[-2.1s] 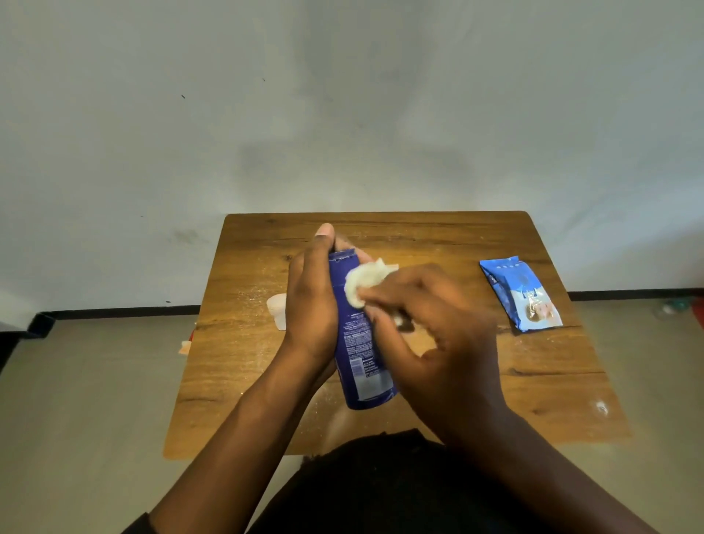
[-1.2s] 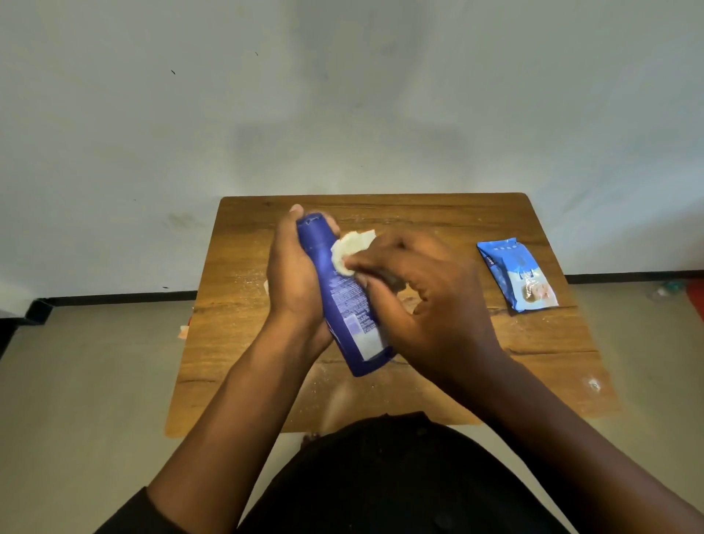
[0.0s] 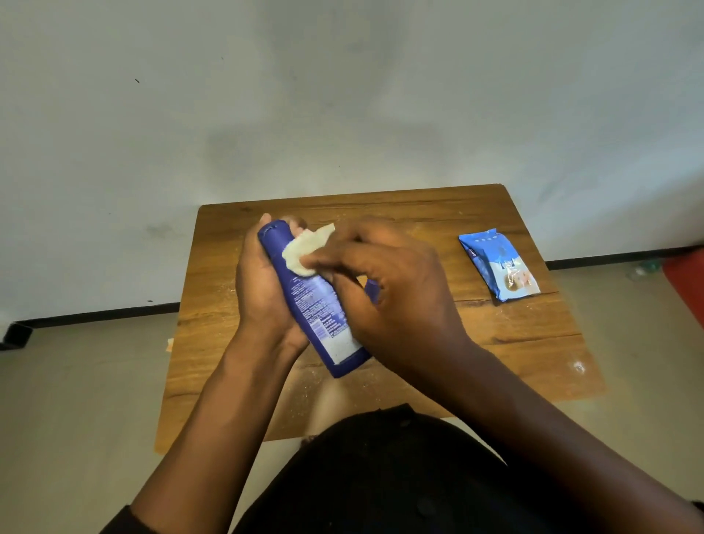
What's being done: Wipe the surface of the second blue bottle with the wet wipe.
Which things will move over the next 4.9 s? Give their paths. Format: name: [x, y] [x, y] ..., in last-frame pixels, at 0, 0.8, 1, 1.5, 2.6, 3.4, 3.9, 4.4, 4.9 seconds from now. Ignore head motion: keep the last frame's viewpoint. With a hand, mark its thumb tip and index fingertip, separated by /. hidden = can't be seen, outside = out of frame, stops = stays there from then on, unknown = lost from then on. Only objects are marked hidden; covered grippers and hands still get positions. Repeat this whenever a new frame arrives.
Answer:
large blue plastic bottle: [313, 301] [297, 298] [295, 302] [323, 233] [327, 238] [368, 277] [355, 252] [342, 242] [364, 238]
white wet wipe: [305, 249] [306, 293] [320, 314] [372, 295] [333, 279] [359, 201] [357, 250] [356, 295] [384, 216]
left hand: [277, 213]/[299, 234] [260, 222]/[282, 243] [260, 252]/[271, 258] [250, 196]/[325, 187] [278, 216]/[342, 201] [343, 235]/[376, 226] [318, 228]/[358, 207] [321, 221]/[342, 215] [370, 238]/[360, 204]
right hand: [318, 273]/[318, 247] [327, 308]/[318, 291] [329, 368]/[324, 322] [361, 304]/[374, 274] [338, 303]/[331, 294] [367, 203]/[361, 188] [364, 256]/[359, 236] [360, 305]/[350, 288] [397, 234]/[390, 213]

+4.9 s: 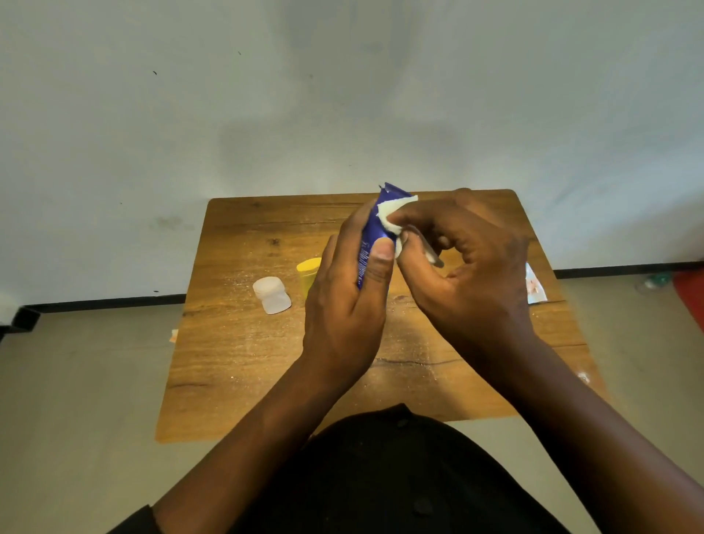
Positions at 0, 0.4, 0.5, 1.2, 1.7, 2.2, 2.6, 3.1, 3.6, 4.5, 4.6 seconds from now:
large blue plastic bottle: [375, 237] [380, 239] [374, 237] [366, 216] [362, 219] [334, 230] [335, 240] [312, 246] [314, 258] [314, 248] [313, 246]
white wet wipe: [396, 216] [393, 215] [389, 214] [394, 216] [374, 221] [335, 306] [356, 267] [357, 257] [350, 263] [359, 253] [365, 250]
left hand: [381, 237]/[372, 203] [386, 241]/[372, 199] [386, 240]/[372, 201] [367, 223]/[355, 181] [355, 220]/[373, 207] [287, 203]/[346, 192] [289, 214]/[348, 202] [258, 218]/[329, 205] [274, 236]/[327, 214] [286, 231]/[334, 220] [283, 228]/[333, 216]
right hand: [408, 235]/[403, 213] [404, 236]/[396, 209] [401, 236]/[395, 207] [414, 222]/[406, 201] [393, 232]/[383, 208] [345, 315]/[333, 306] [372, 273]/[365, 256] [369, 269]/[365, 252] [359, 286]/[352, 268] [377, 274]/[364, 260] [383, 271]/[366, 257]

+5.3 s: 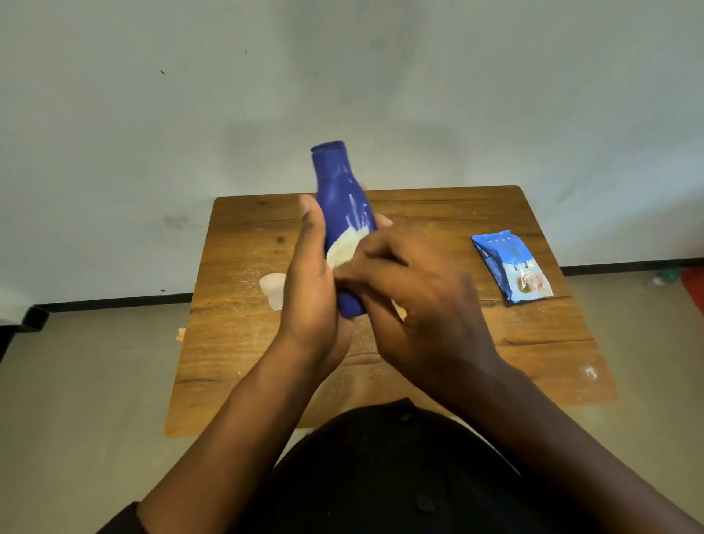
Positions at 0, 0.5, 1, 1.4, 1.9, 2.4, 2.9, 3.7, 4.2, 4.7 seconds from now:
large blue plastic bottle: [345, 226] [324, 226] [332, 236] [333, 236] [363, 253] [365, 250] [373, 256] [381, 239] [380, 240] [379, 249]
white wet wipe: [347, 248] [332, 286] [348, 244] [357, 239] [364, 213] [365, 239] [378, 212] [429, 206] [434, 228] [432, 209]
left hand: [305, 204]/[375, 207] [283, 206]/[344, 197] [285, 211]/[343, 203] [287, 214]/[344, 207] [327, 217]/[378, 219] [336, 213]/[369, 238] [354, 227]/[385, 234] [377, 245]/[381, 215] [378, 244]/[377, 212] [405, 264]/[374, 213]
right hand: [359, 275]/[347, 261] [360, 306]/[342, 296] [368, 275]/[357, 258] [383, 257]/[364, 246] [386, 229]/[373, 216] [379, 261]/[365, 249] [398, 236]/[387, 215] [441, 206]/[430, 189] [458, 219]/[442, 207] [464, 206]/[438, 188]

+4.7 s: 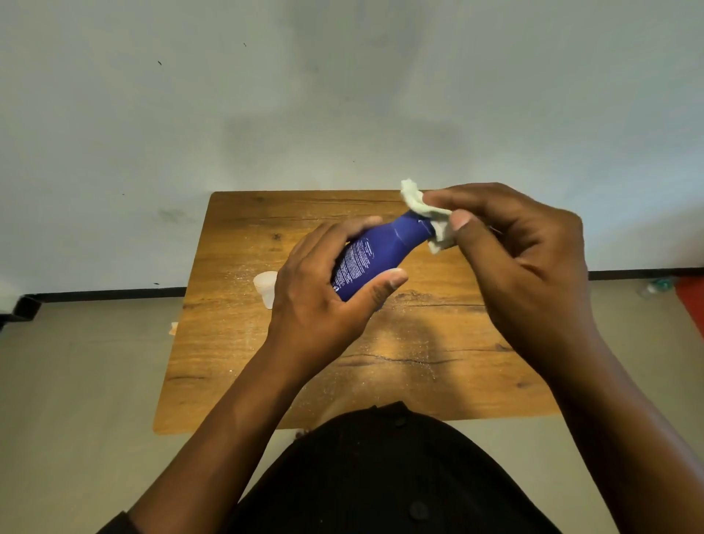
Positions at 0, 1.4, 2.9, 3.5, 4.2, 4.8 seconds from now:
large blue plastic bottle: [374, 253] [375, 282] [356, 265] [377, 246] [367, 259] [358, 228]
white wet wipe: [429, 215] [423, 217] [418, 227] [462, 162] [397, 217] [385, 203]
left hand: [400, 270]/[370, 216] [372, 255]/[402, 279] [385, 272]/[365, 215] [376, 246]/[383, 231] [341, 233]/[377, 250] [379, 234]/[347, 182]
right hand: [462, 213]/[435, 193] [425, 219]/[390, 211] [413, 241]/[405, 208] [493, 156]/[469, 151] [405, 223]/[410, 199] [400, 189]/[412, 178]

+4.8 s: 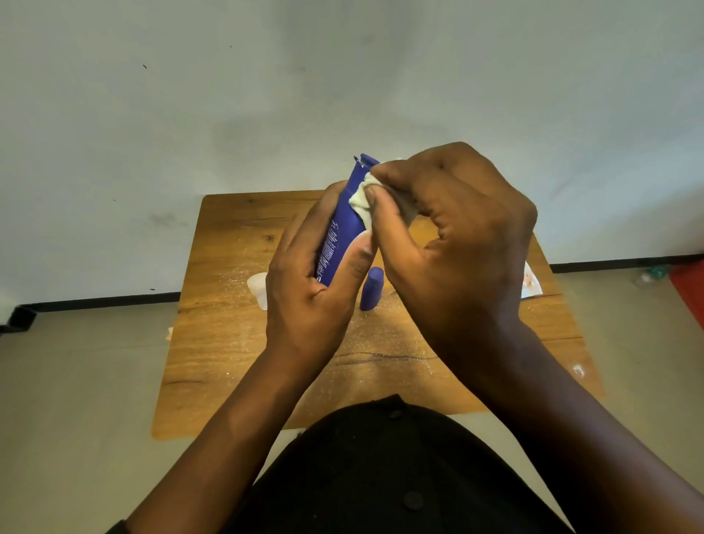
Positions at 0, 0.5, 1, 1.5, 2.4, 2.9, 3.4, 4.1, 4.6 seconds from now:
large blue plastic bottle: [343, 226] [343, 228] [371, 266] [362, 283] [332, 271] [344, 263] [357, 255] [360, 206] [345, 203]
white wet wipe: [368, 199] [379, 195] [408, 212] [416, 220] [359, 243] [374, 230] [403, 215] [398, 198] [378, 178]
left hand: [364, 231]/[331, 180] [364, 226]/[343, 184] [351, 231]/[388, 255] [349, 235]/[434, 269] [325, 227]/[393, 277] unknown
right hand: [383, 185]/[394, 174] [389, 170]/[394, 160] [408, 190]/[412, 177] [420, 213]/[407, 190] [379, 231]/[370, 219] [390, 217]/[381, 202] [416, 200]/[411, 180] [397, 177]/[405, 172] [369, 155]/[376, 148]

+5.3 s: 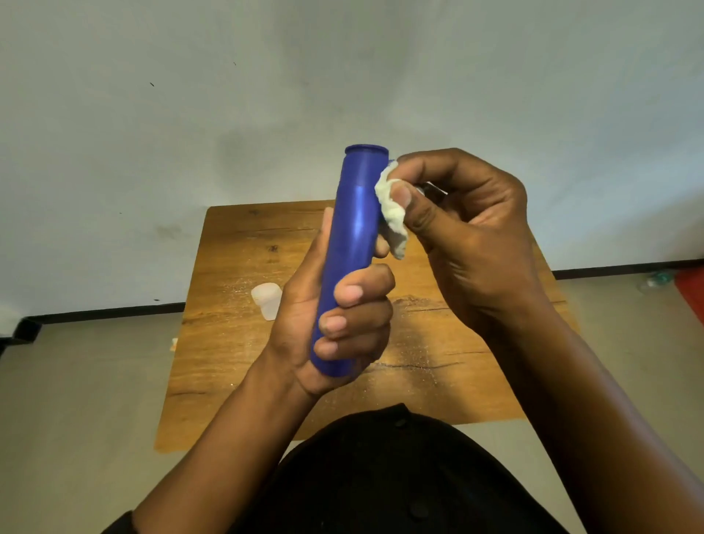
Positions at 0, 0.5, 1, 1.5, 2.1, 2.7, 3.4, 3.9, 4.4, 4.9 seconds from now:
large blue plastic bottle: [350, 259] [345, 236] [319, 236] [305, 234] [300, 247] [322, 268] [322, 277] [349, 296] [348, 299] [333, 293]
white wet wipe: [392, 207] [424, 175] [329, 293] [310, 272] [318, 293] [402, 245] [381, 268] [334, 268] [336, 273] [334, 313]
left hand: [338, 224]/[409, 244] [326, 204]/[400, 218] [288, 201]/[353, 211] [281, 201]/[341, 195] [282, 220]/[330, 217] [298, 252]/[346, 248] [272, 230]/[323, 245] [312, 244]/[374, 250] [320, 243]/[367, 256] [302, 233]/[361, 253]
right hand: [397, 191]/[396, 176] [446, 152]/[446, 146] [348, 298]/[333, 284] [346, 300]/[318, 285] [338, 305]/[325, 287] [390, 247]/[396, 222] [385, 274]/[387, 257] [349, 267]/[347, 252] [353, 272]/[353, 255] [346, 326]/[346, 298]

